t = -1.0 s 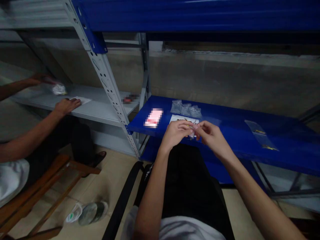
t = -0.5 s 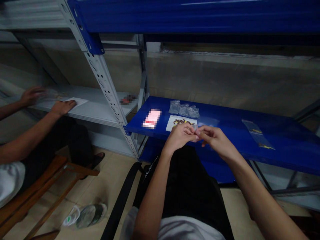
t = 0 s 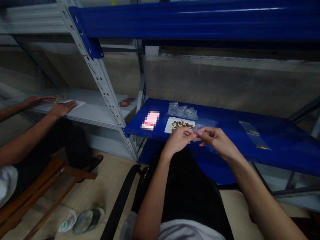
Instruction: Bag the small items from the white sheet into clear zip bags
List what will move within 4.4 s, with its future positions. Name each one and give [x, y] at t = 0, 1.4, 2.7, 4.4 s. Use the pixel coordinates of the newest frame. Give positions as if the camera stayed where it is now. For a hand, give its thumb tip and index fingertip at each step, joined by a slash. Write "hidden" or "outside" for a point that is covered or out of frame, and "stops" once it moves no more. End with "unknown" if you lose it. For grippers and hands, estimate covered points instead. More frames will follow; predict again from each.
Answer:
small clear zip bag: [197, 133] [196, 133] [189, 127] [190, 123]
left hand: [196, 136]/[196, 138] [192, 133]/[197, 135] [183, 133]/[180, 126] [183, 132]/[181, 128]
right hand: [196, 133]/[197, 136] [197, 134]/[198, 139] [193, 124]/[195, 124] [192, 120]/[195, 121]

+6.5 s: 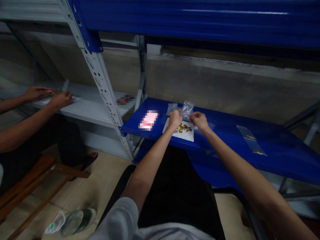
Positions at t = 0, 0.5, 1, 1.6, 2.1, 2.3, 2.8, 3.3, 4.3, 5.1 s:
small clear zip bag: [256, 147] [256, 147] [256, 147] [253, 149] [223, 140] [218, 138] [212, 136] [211, 135] [201, 136] [197, 135]
left hand: [180, 116]/[182, 113] [178, 113]/[179, 112] [183, 113]/[184, 111] [237, 146]/[238, 141] [213, 138]/[215, 133] [207, 136]/[208, 131] [199, 133]/[206, 131] [201, 132]/[202, 131] [193, 130]/[196, 132] [185, 129]/[188, 130]
right hand: [189, 117]/[190, 117] [187, 115]/[187, 116] [193, 118]/[192, 118] [250, 150]/[250, 149] [223, 148]/[223, 146] [215, 141]/[214, 143] [203, 126]/[202, 133] [203, 131]/[202, 134] [195, 133]/[194, 134] [196, 135]/[196, 138]

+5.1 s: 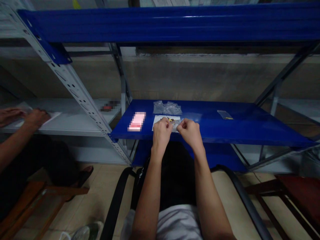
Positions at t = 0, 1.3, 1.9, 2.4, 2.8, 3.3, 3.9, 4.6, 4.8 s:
small clear zip bag: [175, 125] [176, 124] [182, 118] [179, 117] [178, 115] [181, 114] [179, 120] [181, 113] [182, 110]
left hand: [170, 123]/[173, 123] [169, 126]/[171, 121] [176, 129]/[174, 124] [174, 128]/[172, 125] [173, 128]/[173, 126] [173, 128]/[173, 125] [178, 123]/[175, 120] [180, 119]/[175, 113] [179, 112]/[178, 107]
right hand: [180, 126]/[180, 129] [182, 124]/[186, 122] [183, 117]/[183, 114] [180, 118]/[179, 112] [179, 117]/[178, 111] [183, 115]/[183, 110] [181, 120]/[185, 113] [186, 116]/[187, 116] unknown

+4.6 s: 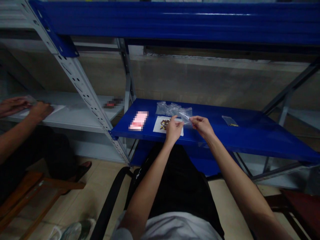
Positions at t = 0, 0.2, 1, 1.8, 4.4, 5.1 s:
small clear zip bag: [230, 121] [230, 121] [230, 121] [230, 121] [214, 129] [185, 126]
left hand: [182, 121]/[178, 115] [183, 114]/[181, 109] [181, 111]/[182, 110] [179, 112]/[181, 110] [210, 125]/[211, 123] [188, 121]/[190, 121]

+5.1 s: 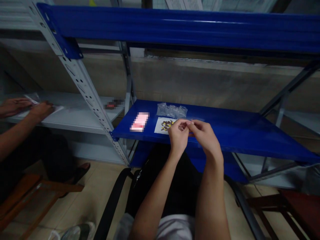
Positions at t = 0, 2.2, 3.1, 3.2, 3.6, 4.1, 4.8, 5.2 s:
small clear zip bag: [189, 128] [178, 129] [179, 131] [178, 129] [179, 128] [178, 134] [177, 131] [180, 113]
left hand: [191, 123]/[192, 124] [181, 124]/[179, 126] [179, 129]/[179, 130] [175, 128]/[177, 129] [176, 127]/[181, 126] [174, 132]/[181, 132] [172, 132]/[175, 127] [173, 114]/[174, 112]
right hand: [187, 123]/[183, 125] [143, 215]/[141, 203] [181, 127]/[180, 130] [182, 127]/[180, 132] [184, 128]/[183, 133] [181, 130]/[182, 135] [182, 129]/[186, 128] unknown

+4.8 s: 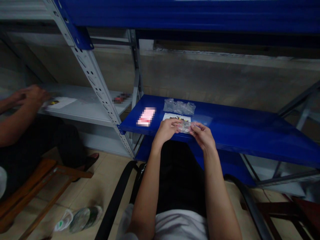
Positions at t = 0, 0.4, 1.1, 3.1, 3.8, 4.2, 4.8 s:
small clear zip bag: [185, 127] [188, 109] [183, 108] [180, 104] [182, 105] hidden hidden
left hand: [179, 127]/[183, 123] [181, 110]/[182, 108] [180, 115]/[181, 115] [176, 105]/[178, 101] [177, 103]/[178, 101] [133, 121]/[134, 121] [131, 132]/[131, 134]

